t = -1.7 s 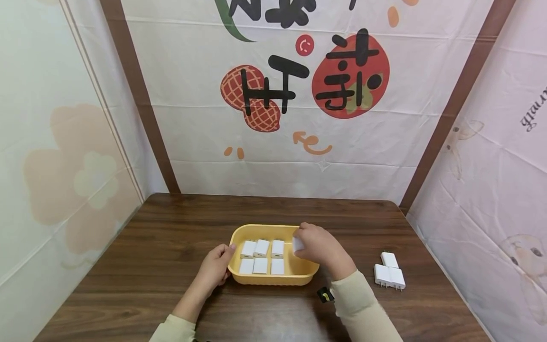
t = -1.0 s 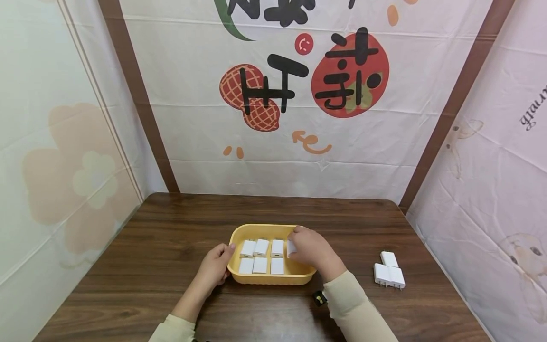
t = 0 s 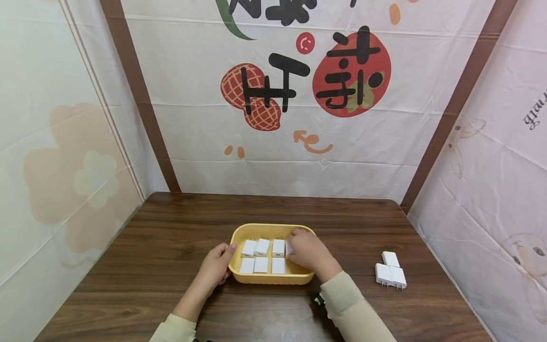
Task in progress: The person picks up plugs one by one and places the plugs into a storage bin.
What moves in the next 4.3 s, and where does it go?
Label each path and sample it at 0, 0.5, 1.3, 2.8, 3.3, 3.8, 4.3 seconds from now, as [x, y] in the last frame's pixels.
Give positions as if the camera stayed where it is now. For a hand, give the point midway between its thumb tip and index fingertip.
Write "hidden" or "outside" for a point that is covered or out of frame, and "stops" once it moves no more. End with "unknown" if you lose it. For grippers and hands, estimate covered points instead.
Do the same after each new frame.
right hand: [278, 249] [276, 249] [274, 249] [285, 237] [301, 237] [318, 244] [331, 253]

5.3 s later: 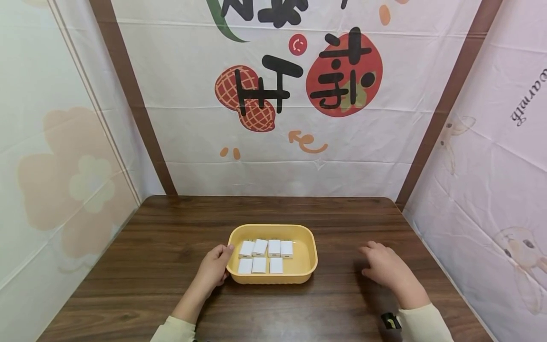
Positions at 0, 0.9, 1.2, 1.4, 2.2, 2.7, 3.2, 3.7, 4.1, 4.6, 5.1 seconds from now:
white charger plug: hidden hidden hidden hidden [374, 268] [372, 267] [362, 266] [351, 261] [341, 255] [330, 249] [319, 250]
right hand: [349, 260] [354, 268] [356, 270] [356, 270] [359, 269] [357, 269] [348, 268] [336, 263] [327, 256] [316, 251] [304, 252]

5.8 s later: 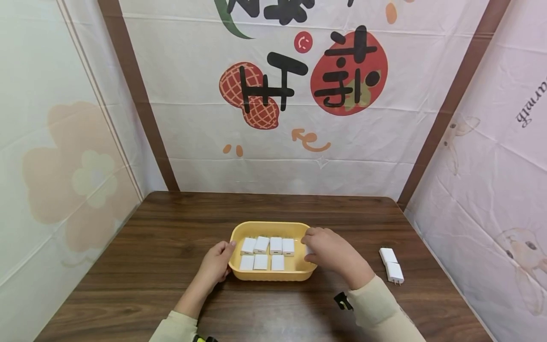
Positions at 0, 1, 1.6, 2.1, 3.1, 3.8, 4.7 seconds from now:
white charger plug: [309, 250] [297, 256] [292, 259] [288, 261] [285, 262] stops
right hand: [293, 252] [287, 258] [281, 261] [278, 263] [274, 263] stops

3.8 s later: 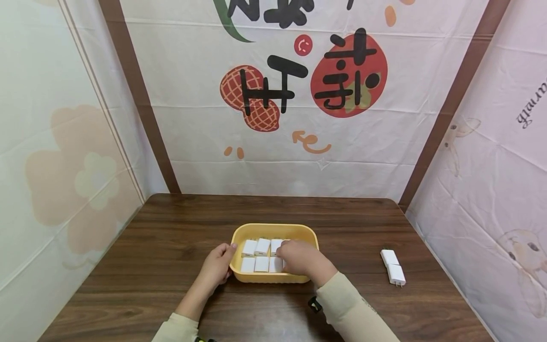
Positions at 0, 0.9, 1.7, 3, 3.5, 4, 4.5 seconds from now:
right hand: [272, 266] [272, 265] [273, 264] [298, 247] [312, 245] [327, 245] [342, 244]

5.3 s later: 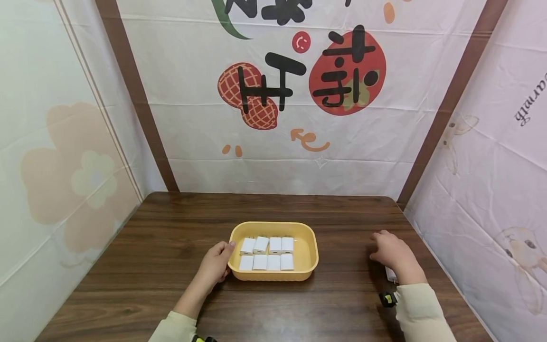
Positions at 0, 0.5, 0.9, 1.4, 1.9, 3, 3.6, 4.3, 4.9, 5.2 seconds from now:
white charger plug: hidden hidden [382, 253] [382, 252] [382, 252] [371, 246] [363, 241] [351, 236] [336, 235] [327, 234]
right hand: [360, 247] [366, 254] [370, 256] [372, 256] [373, 257] [359, 250] [351, 244] [337, 238] [322, 237] [313, 236]

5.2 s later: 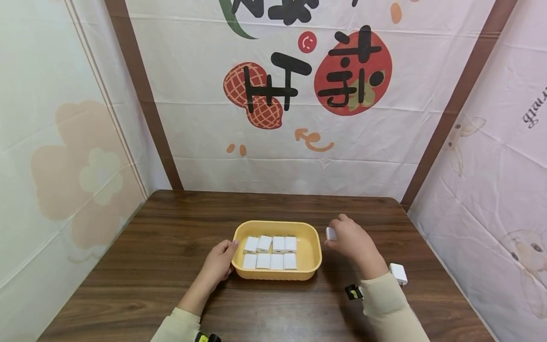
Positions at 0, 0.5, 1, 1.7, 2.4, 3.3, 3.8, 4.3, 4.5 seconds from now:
white charger plug: [331, 234] [318, 232] [308, 235] [300, 240] [299, 245] hidden hidden hidden hidden
right hand: [317, 236] [304, 235] [293, 238] [288, 244] [287, 246] stops

